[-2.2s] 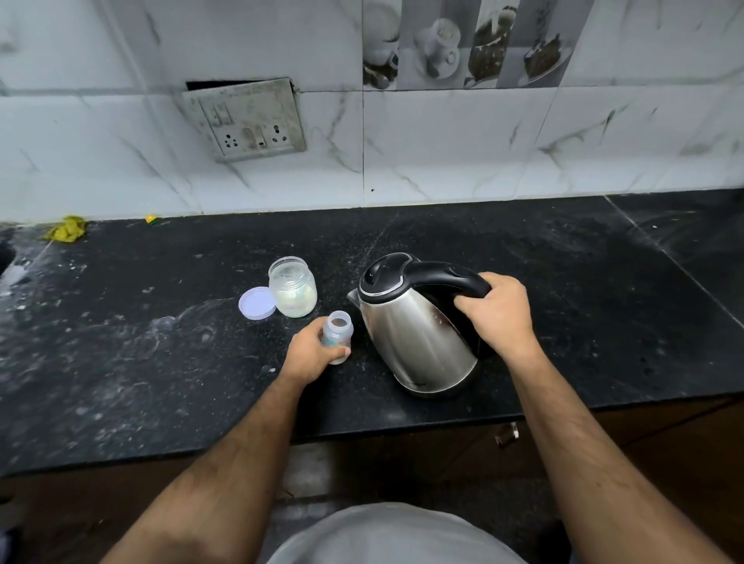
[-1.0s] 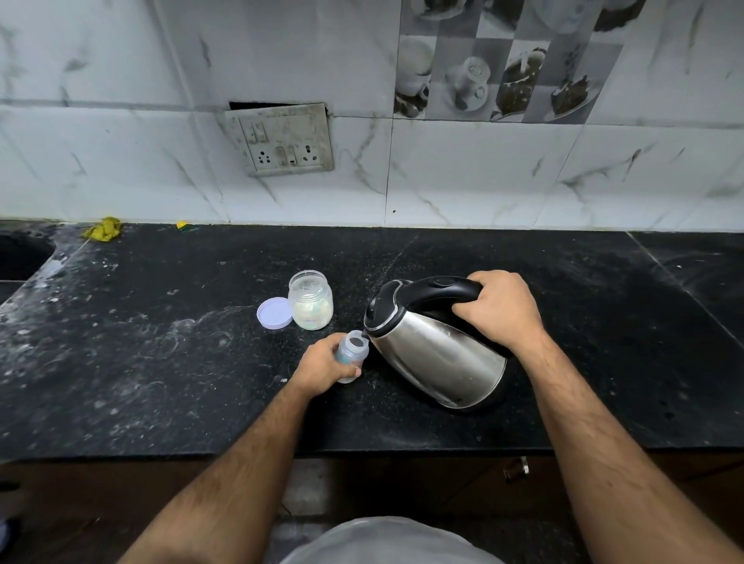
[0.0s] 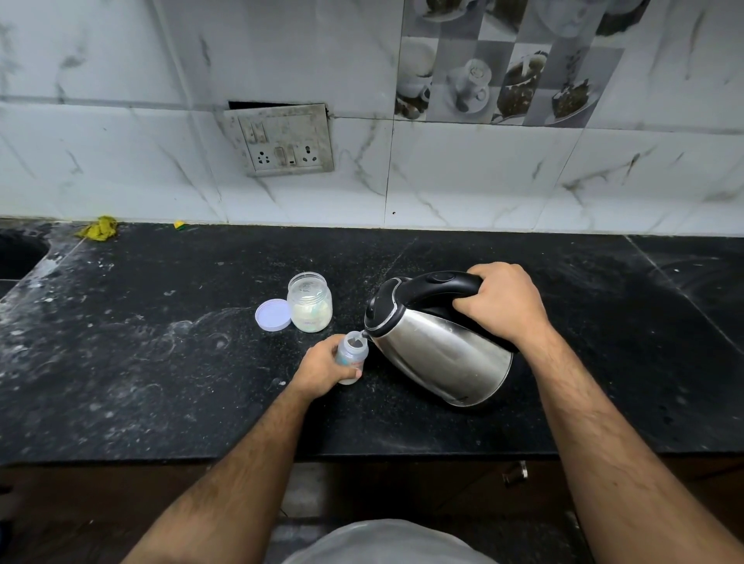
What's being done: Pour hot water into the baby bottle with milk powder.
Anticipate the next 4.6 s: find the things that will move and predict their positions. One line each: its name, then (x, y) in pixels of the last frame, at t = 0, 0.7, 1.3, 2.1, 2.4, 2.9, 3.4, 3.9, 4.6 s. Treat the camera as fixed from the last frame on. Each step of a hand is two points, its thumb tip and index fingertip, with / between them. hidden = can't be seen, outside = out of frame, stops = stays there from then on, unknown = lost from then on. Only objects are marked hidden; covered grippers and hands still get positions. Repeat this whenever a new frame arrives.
steel electric kettle with black handle: (438, 343) (439, 341) (440, 340) (441, 340) (441, 340) (437, 342) (430, 352) (409, 355) (423, 265)
right hand: (459, 302)/(468, 305) (460, 300)/(467, 300) (461, 299)/(468, 300) (461, 299)/(468, 300) (462, 299)/(469, 300) (460, 300)/(466, 301) (461, 309)/(463, 309) (467, 328)/(467, 321) (482, 279)/(492, 263)

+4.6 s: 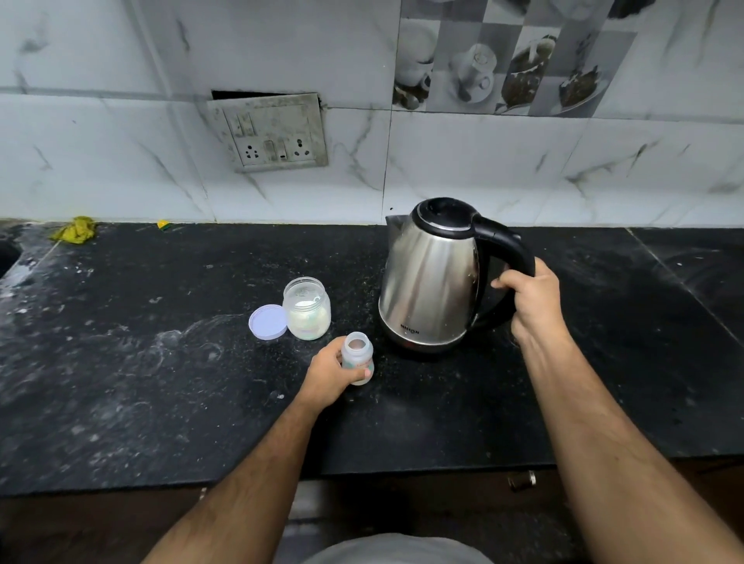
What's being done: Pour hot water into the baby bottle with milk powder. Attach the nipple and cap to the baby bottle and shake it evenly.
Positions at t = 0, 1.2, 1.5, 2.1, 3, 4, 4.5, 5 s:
steel electric kettle with black handle: (434, 277) (388, 243) stops
translucent baby bottle with colored dots: (357, 359) (373, 344) (373, 344) (373, 343) (374, 371) (373, 389) stops
bottle nipple with blue screw ring: hidden (412, 322) (412, 322) (412, 322) (404, 322) (376, 368) stops
left hand: (368, 377)/(362, 345) (382, 363)/(378, 335) (382, 364)/(378, 335) (381, 365)/(379, 334) (382, 395)/(380, 361) (384, 409)/(380, 375) stops
right hand: (494, 287)/(505, 271) (432, 252)/(429, 230) (434, 251)/(429, 230) (456, 288)/(452, 282) (396, 332)/(406, 322) (378, 383)/(371, 361) (364, 379)/(390, 365) (370, 383)/(377, 362)

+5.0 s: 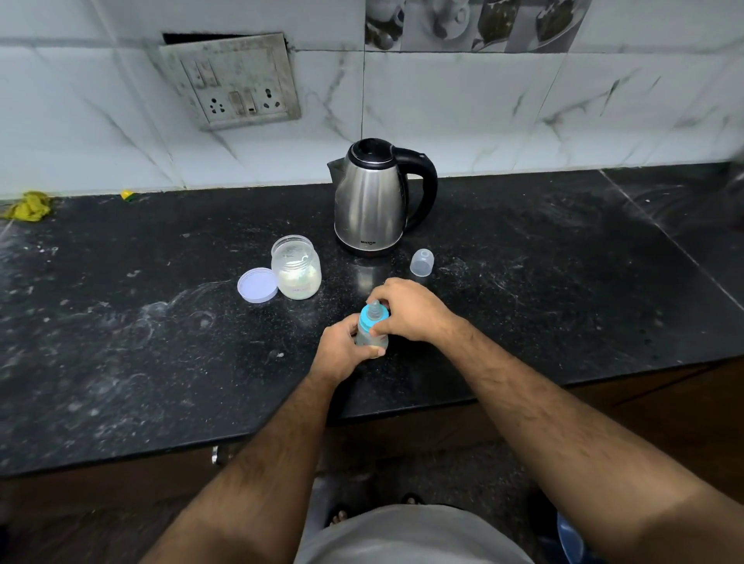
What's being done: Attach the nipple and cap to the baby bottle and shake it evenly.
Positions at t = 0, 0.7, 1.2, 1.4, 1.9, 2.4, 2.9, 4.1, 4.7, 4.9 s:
right hand: (370, 330)/(374, 311) (354, 329)/(392, 315) (360, 326)/(388, 312) (363, 333)/(377, 301) (355, 327)/(383, 308) (358, 323)/(382, 313) (368, 334)/(369, 313) (364, 328)/(374, 305) (423, 283)/(434, 269) (418, 273)/(436, 246)

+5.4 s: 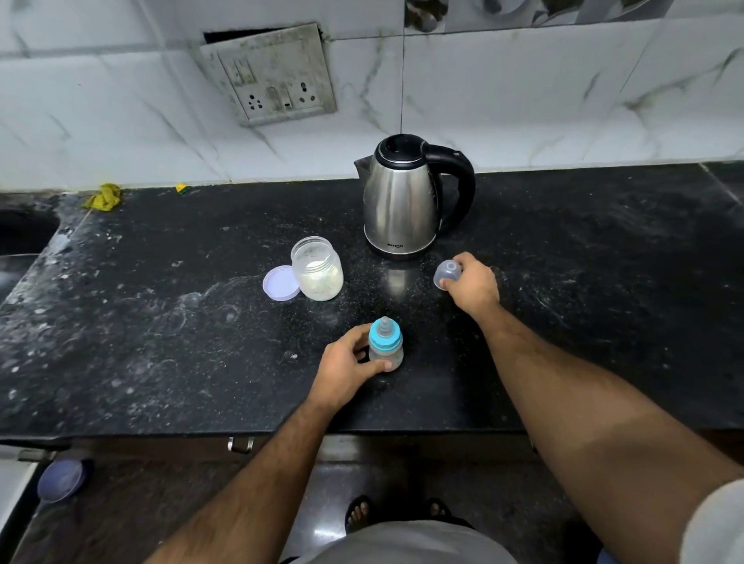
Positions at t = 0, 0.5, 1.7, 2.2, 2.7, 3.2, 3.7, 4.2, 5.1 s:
translucent baby bottle with colored dots: (386, 354) (385, 354) (383, 354) (381, 355) (387, 351) (436, 341) (449, 323) (444, 347) (443, 321)
bottle nipple with blue screw ring: (385, 333) (386, 333) (387, 334) (385, 333) (395, 328) (456, 302) (476, 279) (462, 297) (474, 273)
clear plastic bottle cap: (448, 274) (394, 306) (384, 329) (385, 326) (398, 319) (463, 288) (485, 266) (468, 280) (484, 260)
left hand: (391, 367)/(381, 328) (387, 364)/(380, 329) (387, 365)/(384, 333) (377, 364)/(367, 323) (347, 376)/(338, 354) (375, 386)/(350, 345) (372, 379)/(351, 342) stops
right hand: (445, 283)/(454, 266) (392, 316)/(403, 286) (382, 344)/(383, 309) (381, 356)/(401, 294) (378, 355)/(394, 322) (438, 318)/(490, 264) (460, 297)/(490, 252) (452, 312)/(483, 259) (461, 287)/(488, 248)

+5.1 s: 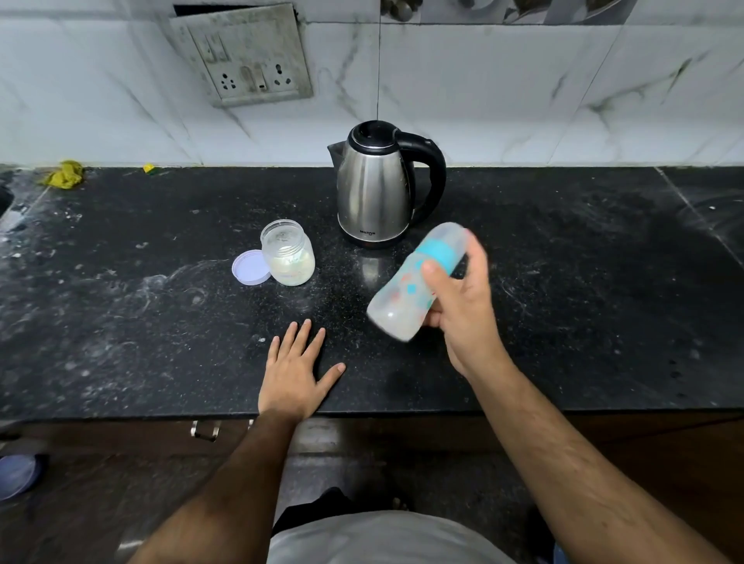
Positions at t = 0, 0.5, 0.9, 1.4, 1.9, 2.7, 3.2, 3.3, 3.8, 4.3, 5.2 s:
translucent baby bottle with colored dots: (407, 300) (406, 295) (416, 280) (400, 311) (413, 295) (413, 306) (406, 326) (411, 324) (415, 300) (421, 305) (396, 331)
bottle nipple with blue screw ring: (437, 254) (438, 246) (457, 244) (421, 258) (443, 247) (443, 255) (424, 267) (431, 265) (451, 253) (455, 257) (422, 274)
clear plastic bottle cap: (446, 241) (447, 232) (470, 236) (427, 242) (452, 231) (452, 239) (430, 250) (437, 245) (462, 239) (465, 242) (430, 257)
right hand: (423, 266)/(452, 231) (426, 259)/(451, 225) (440, 252)/(466, 228) (412, 269)/(437, 226) (430, 261)/(460, 221) (433, 268)/(456, 230) (419, 283)/(440, 234) (422, 280)/(445, 230) (436, 264)/(463, 230) (443, 267)/(469, 235) (414, 287)/(442, 246)

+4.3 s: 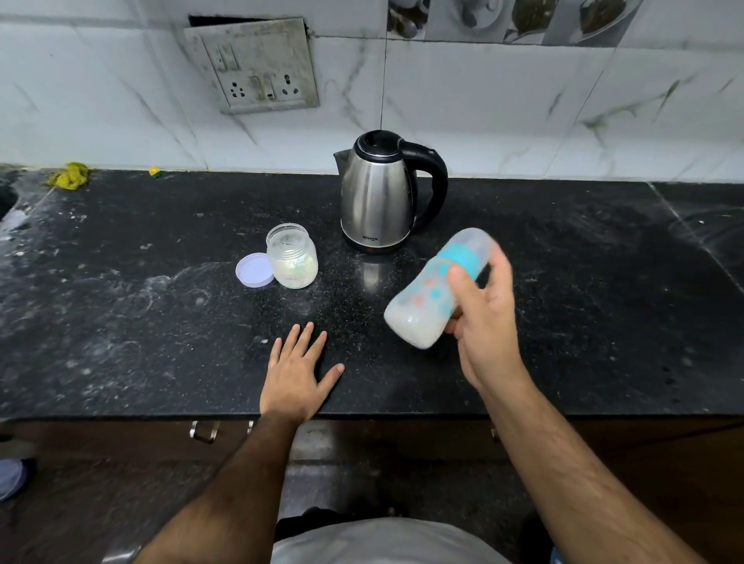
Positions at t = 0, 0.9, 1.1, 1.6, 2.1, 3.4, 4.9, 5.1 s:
translucent baby bottle with colored dots: (425, 306) (402, 330) (412, 313) (424, 304) (408, 319) (411, 319) (434, 302) (417, 331)
bottle nipple with blue screw ring: (459, 259) (428, 275) (445, 267) (460, 258) (438, 268) (440, 267) (474, 259) (443, 279)
clear plastic bottle cap: (470, 245) (436, 259) (455, 256) (471, 245) (446, 254) (449, 250) (487, 245) (452, 262)
right hand: (449, 268)/(472, 239) (421, 287)/(446, 249) (437, 274)/(455, 248) (450, 268)/(472, 241) (430, 276)/(450, 245) (431, 277)/(457, 238) (457, 275)/(490, 238) (428, 302)/(467, 247)

